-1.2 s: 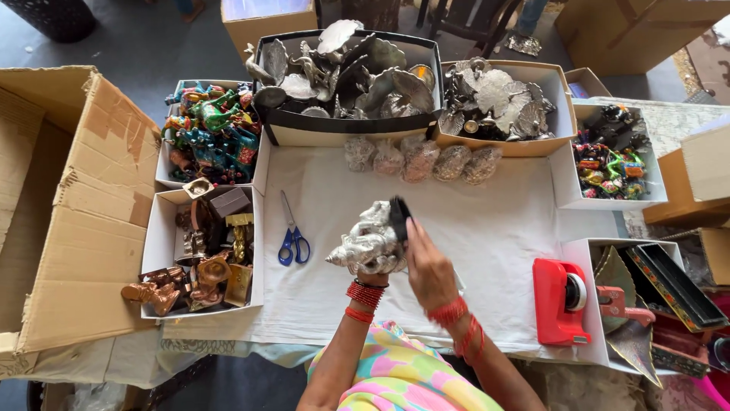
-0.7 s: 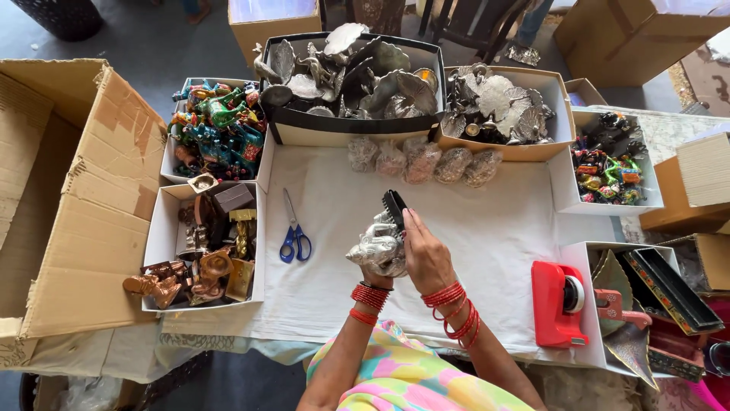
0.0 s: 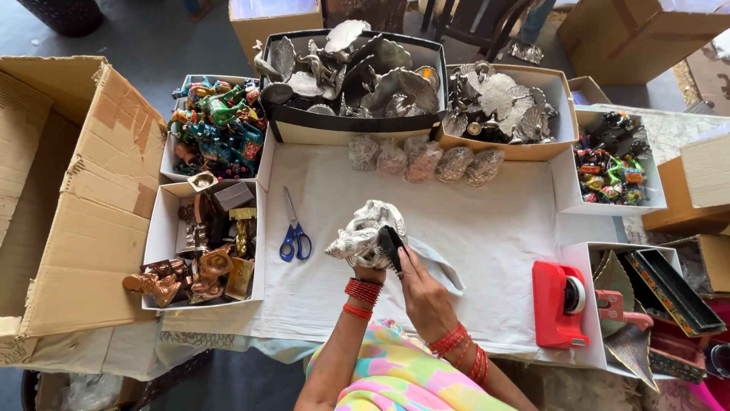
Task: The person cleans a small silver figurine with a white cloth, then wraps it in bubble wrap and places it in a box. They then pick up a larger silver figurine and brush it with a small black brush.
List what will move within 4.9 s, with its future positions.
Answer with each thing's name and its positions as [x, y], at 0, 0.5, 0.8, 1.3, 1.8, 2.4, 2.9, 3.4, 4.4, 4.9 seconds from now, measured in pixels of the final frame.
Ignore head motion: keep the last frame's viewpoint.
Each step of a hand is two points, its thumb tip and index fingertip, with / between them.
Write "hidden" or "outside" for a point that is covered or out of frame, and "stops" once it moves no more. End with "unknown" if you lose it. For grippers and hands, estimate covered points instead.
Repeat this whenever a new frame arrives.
large silver figurine: [365, 235] [363, 235] [360, 235] [370, 234] [368, 234] [381, 235] [393, 238] [404, 236] [399, 232] [369, 230]
small black brush: [391, 248] [383, 242] [381, 242] [390, 237] [390, 246] [380, 235] [382, 228] [372, 223] [361, 224] [379, 224]
left hand: [356, 233]/[374, 217] [356, 236]/[374, 223] [345, 235]/[368, 221] [348, 225]/[375, 213] [346, 224]/[375, 213] [362, 229]/[387, 225] [380, 231]/[397, 231] [382, 230]/[402, 231] [379, 237]/[388, 244] [363, 237]/[377, 223]
right hand: [403, 276]/[402, 249] [394, 270]/[394, 242] [395, 269]/[394, 243] [403, 267]/[401, 240] [404, 275]/[401, 248] [396, 264]/[393, 239] [401, 259]/[398, 232] [399, 255]/[383, 225] [381, 256]/[378, 225] [389, 253]/[396, 224]

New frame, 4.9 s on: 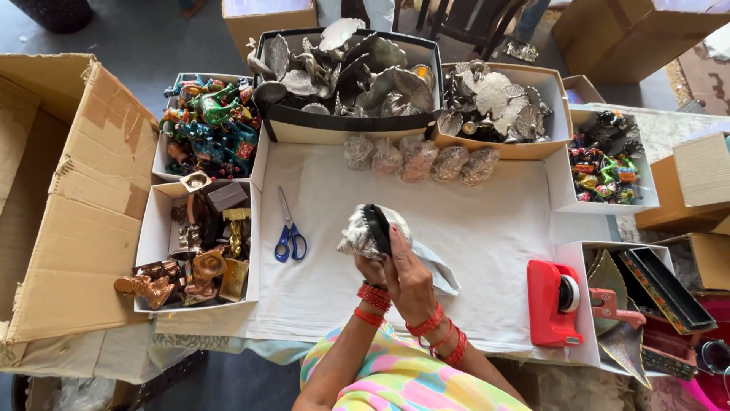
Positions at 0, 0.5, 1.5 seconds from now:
large silver figurine: [367, 233] [352, 226] [358, 228]
small black brush: [378, 228] [386, 236] [391, 255]
left hand: [361, 240]/[375, 226] [311, 233]/[331, 215] [334, 228]/[344, 214]
right hand: [388, 257]/[395, 228] [388, 261]/[398, 231] [397, 277]/[400, 248]

